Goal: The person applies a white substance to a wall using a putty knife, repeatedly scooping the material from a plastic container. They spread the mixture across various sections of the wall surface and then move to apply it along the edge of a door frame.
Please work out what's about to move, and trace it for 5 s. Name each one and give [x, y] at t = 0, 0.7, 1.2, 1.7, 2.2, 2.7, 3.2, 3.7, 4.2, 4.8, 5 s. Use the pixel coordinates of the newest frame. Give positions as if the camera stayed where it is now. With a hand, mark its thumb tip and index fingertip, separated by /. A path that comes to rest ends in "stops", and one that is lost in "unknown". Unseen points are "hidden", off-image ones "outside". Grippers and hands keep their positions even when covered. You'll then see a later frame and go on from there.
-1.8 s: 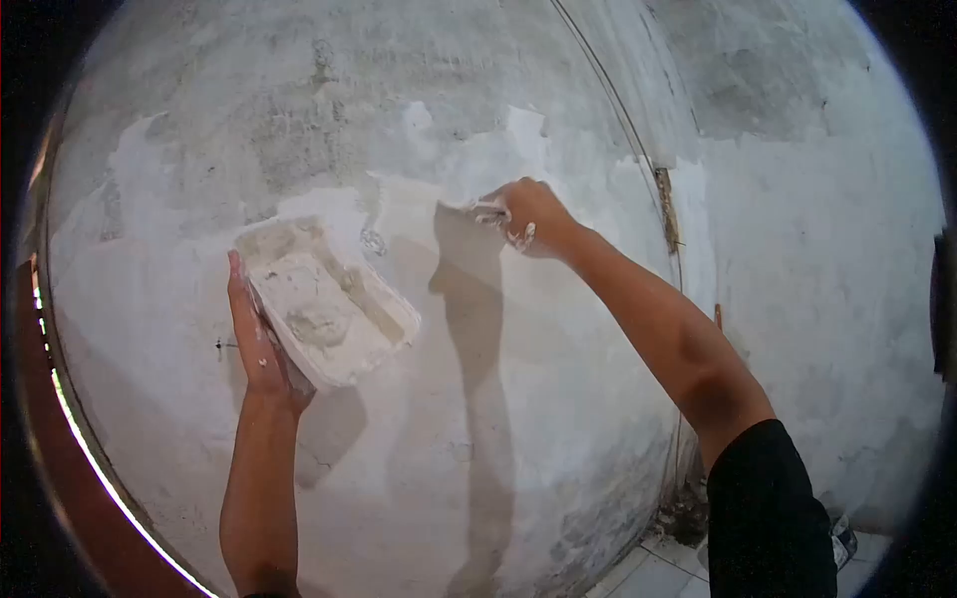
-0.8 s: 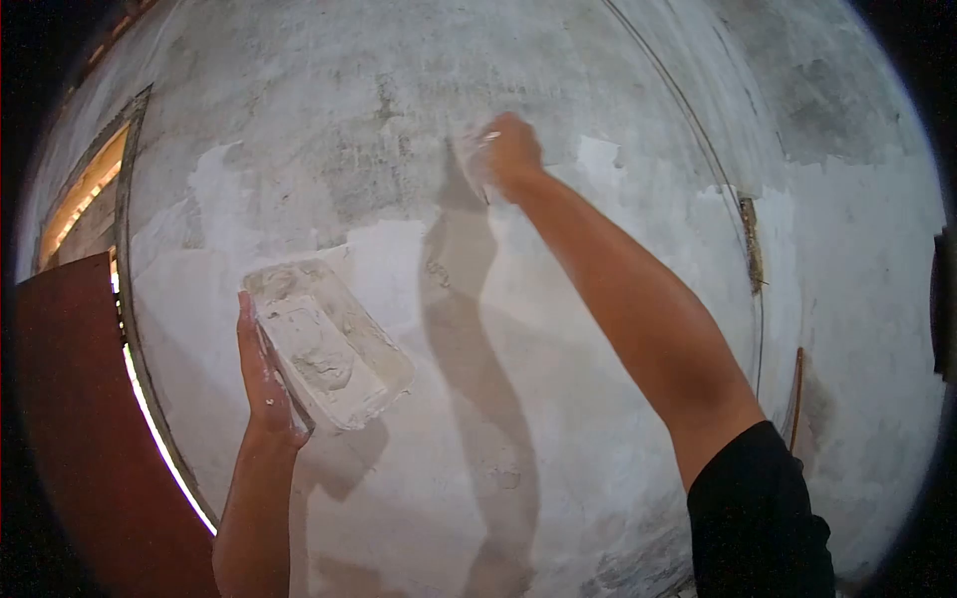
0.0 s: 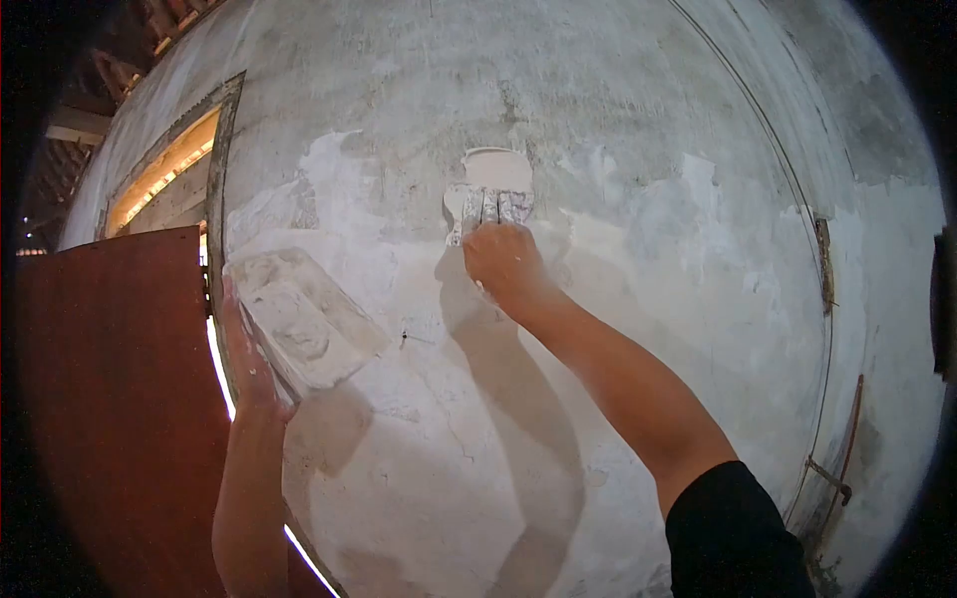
plastic tub of white putty: [304, 320] [311, 340] [273, 352] [329, 343] [326, 356] [319, 363] [331, 357] [379, 331] [337, 322] [400, 245] [455, 219]
putty knife: [490, 209] [574, 159] [502, 146] [462, 191] [534, 191] [566, 280] [594, 181] [549, 263] [597, 185] [583, 237] [654, 146]
left hand: [228, 288]/[270, 266] [232, 305]/[295, 281] [195, 318]/[253, 291] [251, 304]/[314, 283] [241, 309]/[309, 287] [236, 325]/[301, 299] [252, 313]/[314, 295] [308, 298]/[363, 281] [265, 277]/[321, 259] [324, 170]/[370, 180] [384, 130]/[417, 154]
right hand: [478, 251]/[481, 250] [562, 152]/[568, 157] [503, 142]/[510, 137] [491, 186]/[479, 178] [558, 193]/[537, 194] [603, 299]/[578, 285] [582, 174]/[595, 164] [592, 270]/[562, 261] [618, 190]/[603, 175] [617, 257]/[586, 244] [666, 168]/[649, 147]

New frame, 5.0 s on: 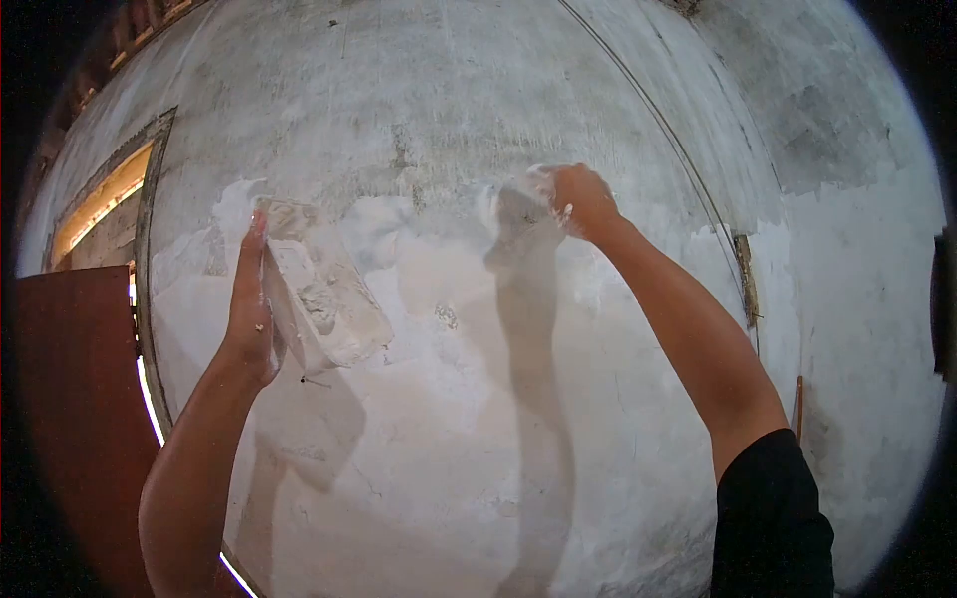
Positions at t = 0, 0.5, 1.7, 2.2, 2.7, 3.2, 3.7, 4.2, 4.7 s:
plastic tub of white putty: [321, 284] [354, 263] [317, 286] [306, 316] [303, 326] [264, 338] [266, 356] [273, 356] [281, 356]
putty knife: [540, 184] [521, 263] [532, 294] [575, 213] [426, 318] [450, 265] [435, 397] [474, 314] [512, 274]
left hand: [251, 215]/[295, 219] [299, 189]/[324, 203] [258, 242]/[309, 235] [243, 278]/[290, 265] [243, 287]/[287, 274] [196, 291]/[250, 279] [201, 293]/[245, 291] unknown
right hand: [551, 206]/[535, 185] [537, 275]/[537, 271] [555, 294]/[531, 292] [572, 220]/[581, 215] [460, 348]/[457, 343] [474, 287]/[448, 274] [465, 403]/[453, 401] [509, 335]/[504, 333] [534, 301]/[523, 289]

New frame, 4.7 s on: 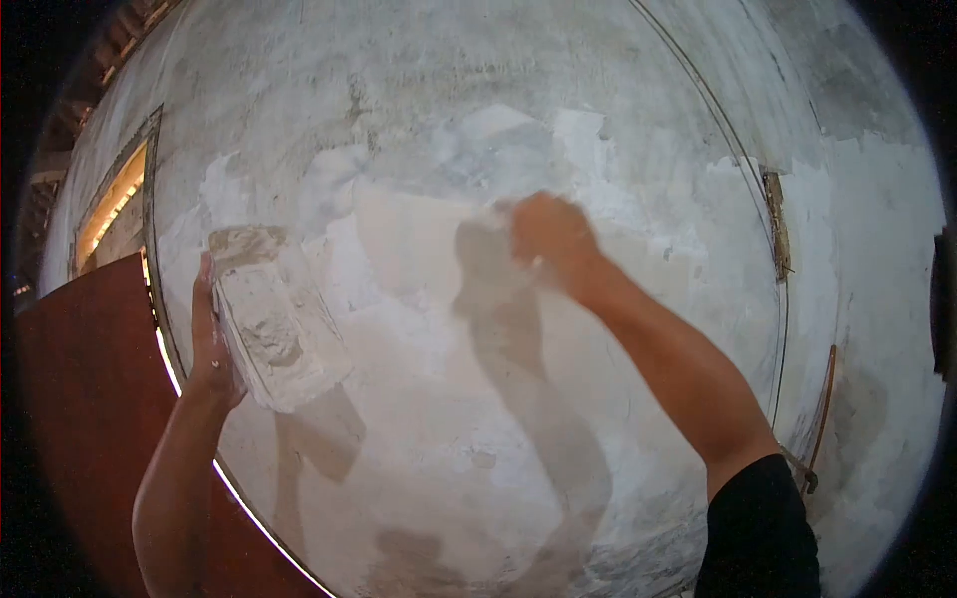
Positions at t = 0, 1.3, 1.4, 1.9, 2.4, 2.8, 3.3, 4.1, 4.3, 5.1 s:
plastic tub of white putty: [277, 317] [211, 350] [200, 350] [191, 337] [176, 339] [181, 346] [181, 330] [172, 338] [162, 336] [185, 301]
putty knife: [502, 214] [363, 261] [304, 291] [257, 198] [265, 246] [237, 170] [272, 271] [330, 285] [331, 268] [274, 277]
left hand: [203, 263]/[262, 249] [161, 317]/[207, 303] [150, 318]/[193, 304] [147, 320]/[180, 298] [138, 319]/[171, 299] [144, 323]/[178, 307] [138, 312]/[174, 291] [129, 314]/[162, 295] [119, 314]/[153, 293] [139, 290]/[170, 261]
right hand: [526, 241]/[515, 229] [378, 283]/[374, 272] [319, 305]/[316, 293] [279, 224]/[264, 210] [281, 248]/[275, 236] [248, 172]/[253, 163] [288, 265]/[290, 265] [353, 318]/[342, 297] [353, 275]/[344, 261] [304, 272]/[306, 272]

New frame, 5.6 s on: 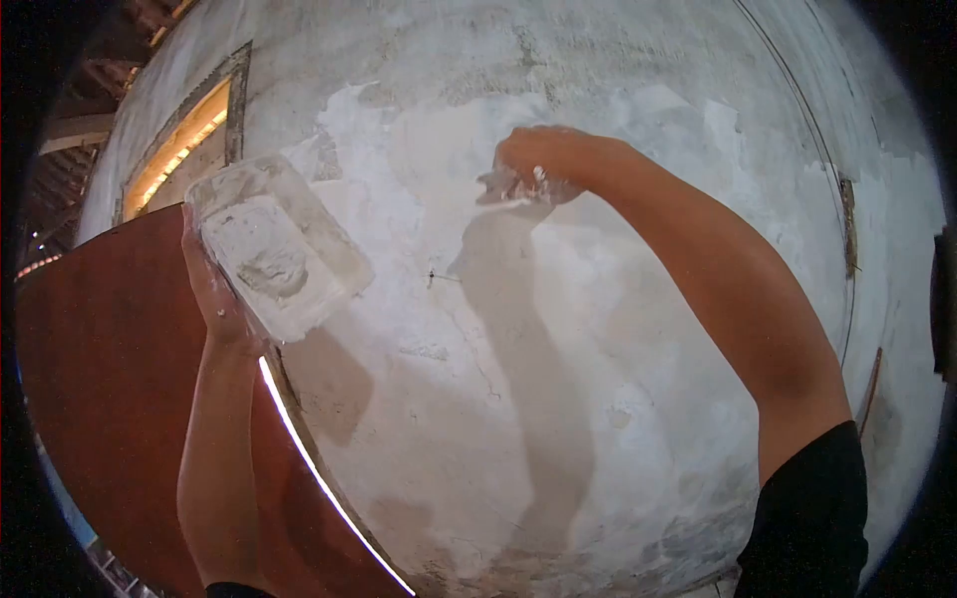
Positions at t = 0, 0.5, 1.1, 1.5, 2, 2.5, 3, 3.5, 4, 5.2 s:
plastic tub of white putty: [278, 248] [292, 257] [305, 266] [320, 277] [300, 290] [328, 299] [339, 318] [341, 334] [322, 324] [253, 293]
putty knife: [501, 187] [450, 121] [521, 245] [538, 305] [552, 168] [482, 329] [552, 219] [551, 280] [438, 137] [379, 194]
right hand: [529, 195]/[529, 194] [475, 132]/[476, 126] [546, 260]/[527, 253] [546, 332]/[521, 299] [570, 199]/[551, 180] [525, 344]/[508, 338] [580, 240]/[564, 230] [574, 302]/[553, 294] [460, 146]/[442, 132] [408, 201]/[402, 192]

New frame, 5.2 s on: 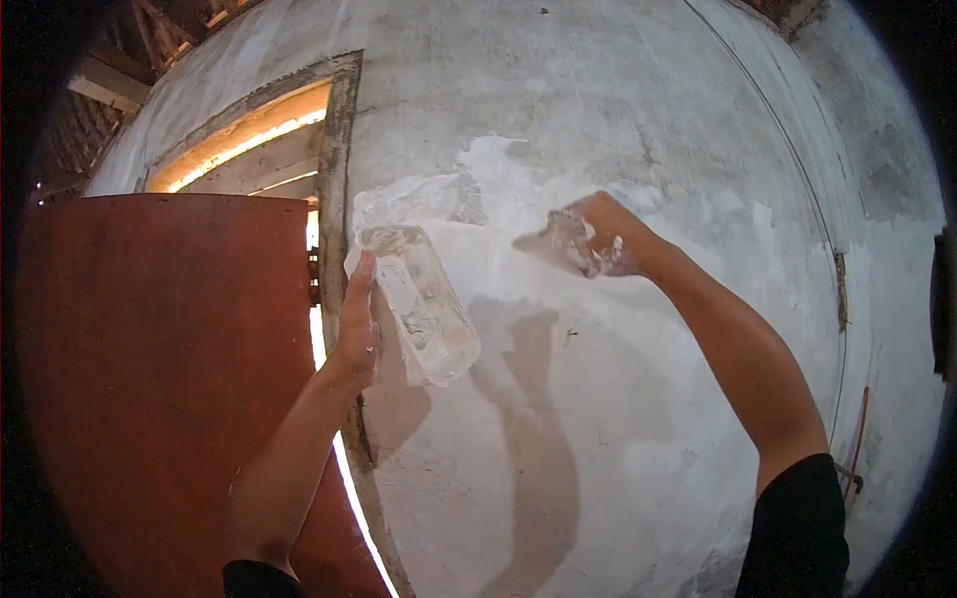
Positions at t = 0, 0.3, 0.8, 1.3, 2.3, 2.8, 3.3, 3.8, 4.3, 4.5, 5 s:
plastic tub of white putty: [416, 303] [389, 335] [385, 348] [362, 352] [397, 326] [409, 316] [391, 310] [371, 332] [367, 329] [371, 334] [342, 321]
putty knife: [555, 241] [498, 188] [496, 198] [554, 201] [497, 238] [519, 200] [556, 195] [482, 209] [539, 190] [550, 172] [517, 311]
left hand: [372, 261]/[407, 252] [337, 290]/[376, 275] [337, 309]/[376, 293] [308, 309]/[350, 291] [330, 303]/[371, 281] [337, 293]/[378, 267] [317, 286]/[359, 263] [305, 304]/[340, 279] [298, 303]/[343, 278] [303, 310]/[344, 285] [276, 286]/[322, 268]
right hand: [584, 251]/[576, 243] [516, 204]/[497, 176] [513, 232]/[506, 223] [565, 205]/[564, 195] [520, 230]/[515, 230] [540, 216]/[530, 213] [570, 220]/[559, 210] [504, 215]/[505, 210] [549, 206]/[536, 196] [571, 180]/[559, 167] [549, 305]/[524, 305]

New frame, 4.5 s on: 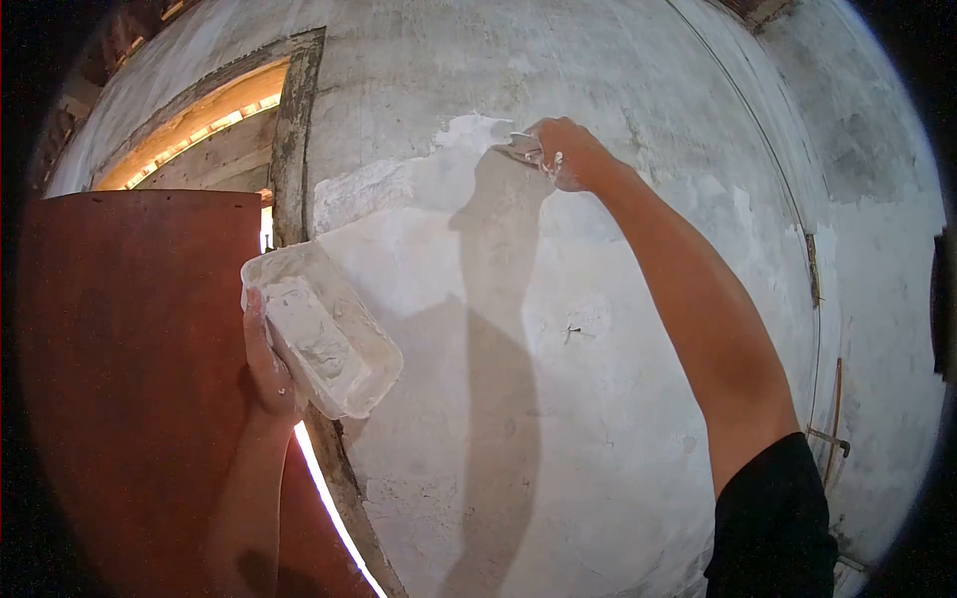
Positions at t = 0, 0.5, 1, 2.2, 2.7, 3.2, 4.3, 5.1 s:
plastic tub of white putty: [323, 329] [289, 315] [198, 302] [196, 316] [207, 313] [209, 313] [216, 313] [221, 321]
putty knife: [520, 148] [490, 297] [346, 171] [320, 180] [368, 183] [363, 235] [390, 180] [381, 232]
left hand: [243, 300]/[292, 271] [213, 273]/[267, 253] [136, 262]/[188, 238] [141, 279]/[186, 254] [147, 280]/[194, 257] [151, 279]/[195, 259] [159, 281]/[205, 263] [162, 289]/[208, 276]
right hand: [543, 156]/[530, 144] [526, 289]/[497, 291] [373, 189]/[357, 177] [337, 184]/[338, 176] [394, 195]/[366, 195] [374, 246]/[364, 229] [400, 200]/[402, 197] [394, 225]/[384, 227]

